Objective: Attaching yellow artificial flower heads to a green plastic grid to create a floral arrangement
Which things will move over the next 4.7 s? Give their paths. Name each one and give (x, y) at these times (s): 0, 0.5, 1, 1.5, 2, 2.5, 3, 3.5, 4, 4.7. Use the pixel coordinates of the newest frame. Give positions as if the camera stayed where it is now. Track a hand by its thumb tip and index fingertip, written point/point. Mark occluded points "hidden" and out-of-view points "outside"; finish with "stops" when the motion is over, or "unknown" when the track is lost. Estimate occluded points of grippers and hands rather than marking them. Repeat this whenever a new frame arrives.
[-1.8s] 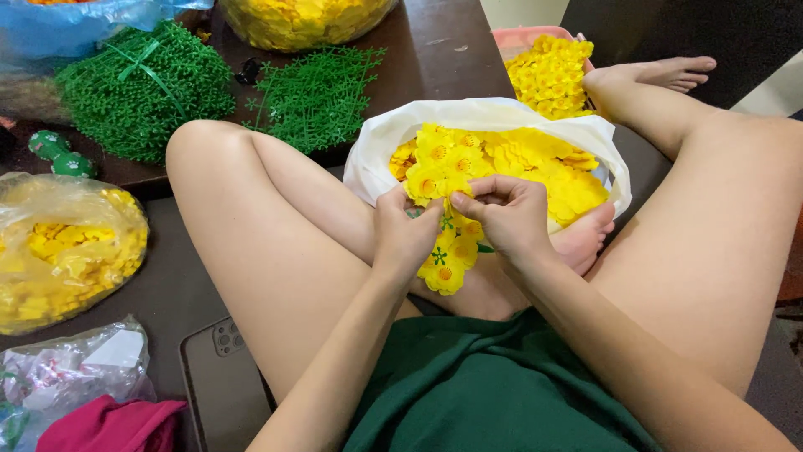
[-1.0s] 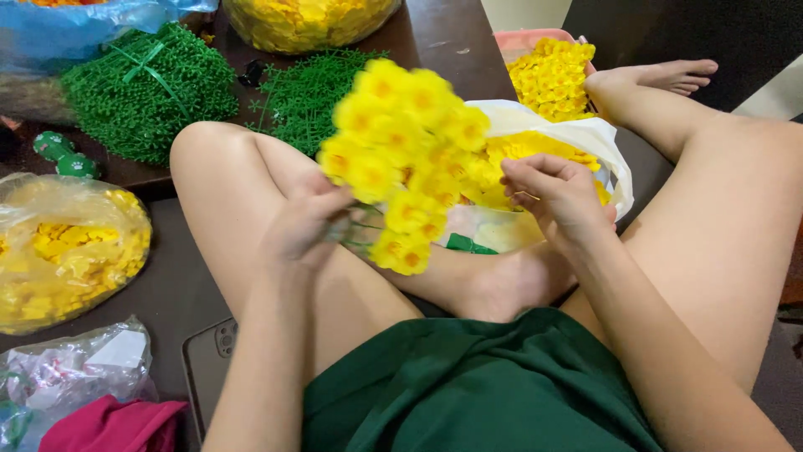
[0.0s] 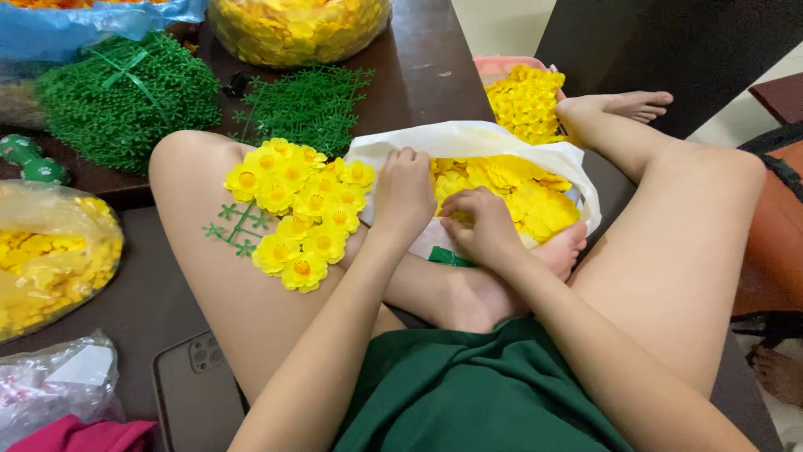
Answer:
left hand: (423, 180)/(425, 172) (418, 192)/(415, 181) (413, 196)/(406, 179) (415, 194)/(408, 185) (419, 191)/(416, 188) (421, 189)/(417, 188) (410, 174)/(414, 161) (398, 170)/(398, 162) (403, 160)/(405, 158) (416, 164)/(414, 179)
right hand: (445, 222)/(444, 218) (444, 225)/(442, 218) (449, 218)/(452, 214) (485, 183)/(483, 177) (460, 205)/(457, 201) (458, 207)/(455, 202) (454, 211)/(451, 207) (422, 211)/(416, 201) (435, 194)/(437, 184) (490, 182)/(489, 180)

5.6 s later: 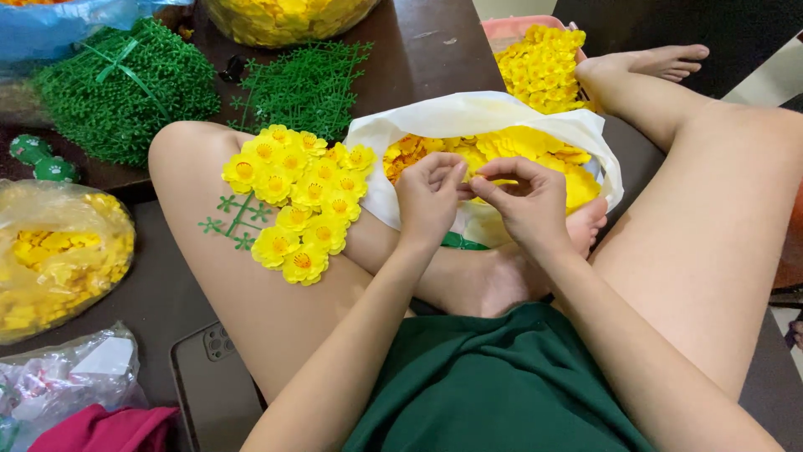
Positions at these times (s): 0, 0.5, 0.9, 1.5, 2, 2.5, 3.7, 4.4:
yellow artificial flower head: (468, 182) (473, 181) (517, 160) (486, 164) (482, 170) (493, 166) (474, 176) (481, 169)
left hand: (464, 165)/(465, 160) (470, 171)/(478, 169) (468, 188)/(468, 159) (465, 159)/(463, 153) (477, 175)/(473, 167) stops
right hand: (466, 181)/(482, 169) (473, 178)/(489, 172) (504, 164)/(520, 147) (482, 169)/(497, 154) (486, 177)/(512, 145) (493, 163)/(515, 143) (475, 181)/(479, 171) (486, 173)/(499, 169)

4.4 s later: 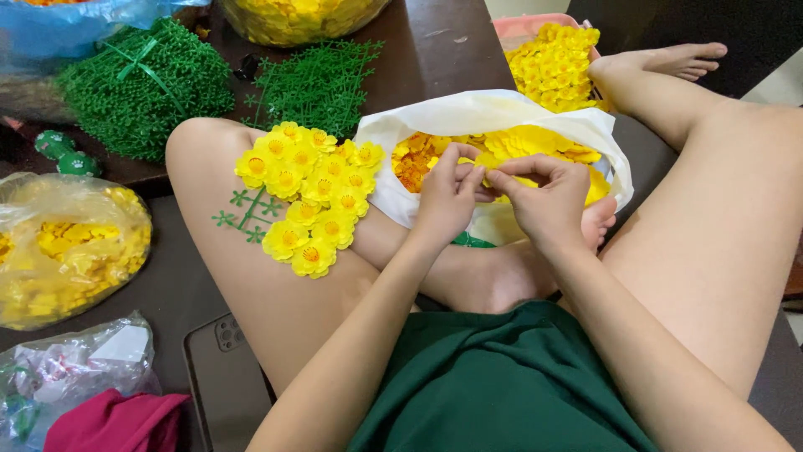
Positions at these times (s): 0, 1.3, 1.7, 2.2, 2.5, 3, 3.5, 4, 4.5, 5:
green plastic grid with yellow flowers: (302, 197) (302, 197) (302, 197) (302, 197) (302, 197) (302, 197) (302, 197) (302, 197) (301, 197) (340, 198)
yellow artificial flower head: (487, 167) (552, 151) (543, 147) (493, 171) (497, 173) (499, 173) (500, 170) (461, 176) (346, 191) (314, 181)
left hand: (482, 169)/(485, 160) (514, 194)/(494, 160) (509, 185)/(505, 192) (479, 158)/(485, 155) (485, 158)/(492, 155) (493, 160)/(500, 156) (481, 159)/(485, 156) (364, 152)/(368, 153) (240, 206)/(221, 211) (298, 165)/(292, 159)
right hand: (491, 172)/(504, 167) (559, 144)/(553, 141) (540, 158)/(555, 138) (498, 179)/(506, 167) (499, 179)/(509, 168) (501, 178)/(516, 168) (516, 152)/(514, 166) (453, 180)/(457, 173) (340, 212)/(339, 182) (311, 183)/(308, 183)

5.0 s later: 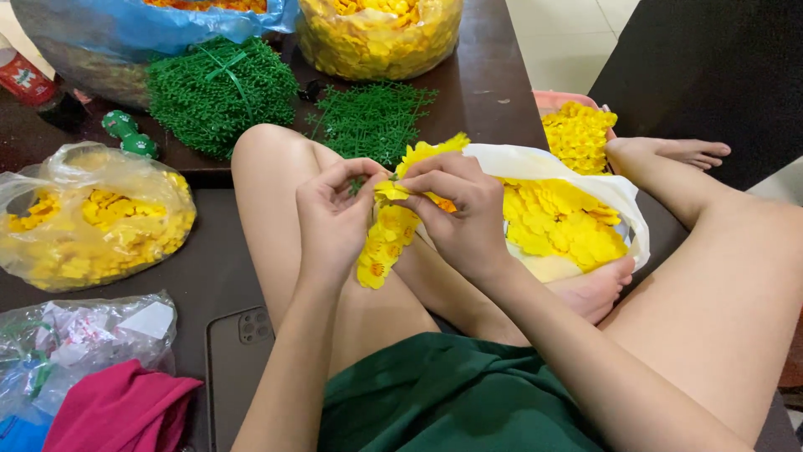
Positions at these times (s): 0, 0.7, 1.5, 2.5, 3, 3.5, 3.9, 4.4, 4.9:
green plastic grid with yellow flowers: (395, 213) (392, 220) (406, 236) (332, 180) stops
yellow artificial flower head: (391, 191) (398, 200) (419, 204) (328, 187) (286, 178) stops
left hand: (385, 174)/(383, 168) (396, 186)/(395, 180) (419, 194)/(418, 191) (358, 182)/(342, 159) (443, 216)/(444, 168) (462, 195)/(467, 168) (489, 219)/(493, 206) (489, 204)/(484, 204) (475, 179)/(475, 174)
right hand: (401, 190)/(403, 189) (400, 203)/(403, 203) (416, 200)/(424, 208) (482, 217)/(479, 209) (464, 235)/(462, 220) (475, 235)/(474, 227) (486, 244)/(481, 234) (483, 235)/(481, 228) (515, 206)/(506, 193)

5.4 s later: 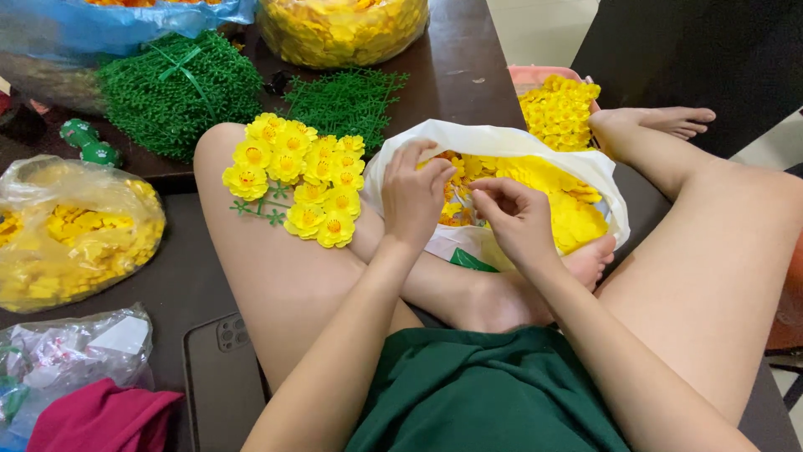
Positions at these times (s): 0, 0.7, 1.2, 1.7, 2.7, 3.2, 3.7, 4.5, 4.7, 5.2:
yellow artificial flower head: hidden (486, 197) (490, 208) (543, 196) (520, 199) (513, 198) (516, 198) (530, 200) (530, 195) (525, 189)
left hand: (453, 166)/(448, 168) (478, 194)/(479, 191) (483, 201)/(487, 199) (473, 193)/(491, 178) (477, 182)/(465, 177) (511, 189)/(509, 182) (507, 194)/(514, 186) (479, 216)/(473, 214) (491, 237)/(481, 211) (479, 180)/(493, 179)
right hand: (476, 194)/(470, 185) (487, 207)/(494, 200) (495, 209)/(502, 206) (547, 197)/(548, 191) (513, 204)/(522, 198) (518, 200)/(527, 195) (517, 202)/(527, 197) (521, 201)/(532, 191) (523, 199)/(537, 184) (527, 196)/(533, 182)

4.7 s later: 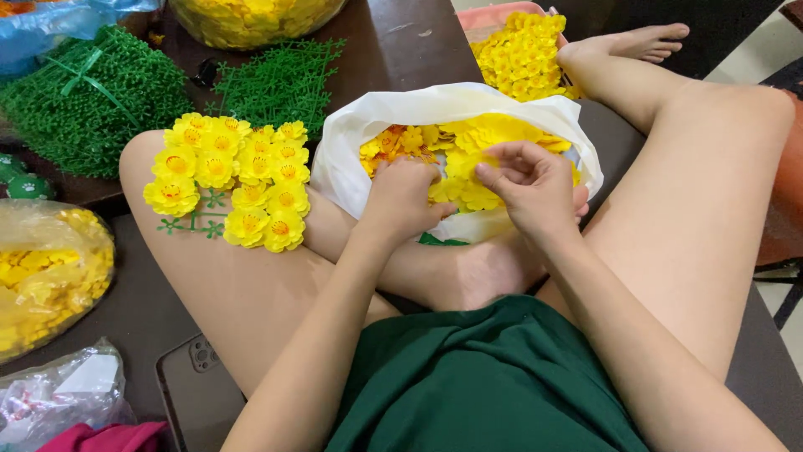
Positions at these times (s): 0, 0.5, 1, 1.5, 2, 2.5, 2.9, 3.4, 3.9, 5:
yellow artificial flower head: (171, 195) (171, 195) (171, 195) (171, 195) (171, 195) (171, 195) (171, 195) (172, 166) hidden hidden
yellow artificial flower head: (483, 162) (476, 157) (448, 183) (451, 185) (454, 178) (447, 176) (431, 174) (291, 186) (231, 212) (237, 213)
left hand: (452, 212)/(438, 185) (426, 154)/(440, 151) (440, 154)/(437, 151) (443, 164)/(445, 161) (446, 163)/(451, 160) (438, 166)/(445, 168) (398, 158)/(413, 155) (194, 215)/(184, 205) (222, 194)/(215, 191) (226, 195)/(226, 201)
right hand: (476, 168)/(490, 148) (479, 164)/(483, 147) (448, 191)/(456, 172) (452, 189)/(459, 176) (451, 185)/(463, 175) (449, 183)/(458, 170) (426, 183)/(434, 161) (280, 208)/(284, 179) (228, 225)/(232, 210) (237, 224)/(236, 215)

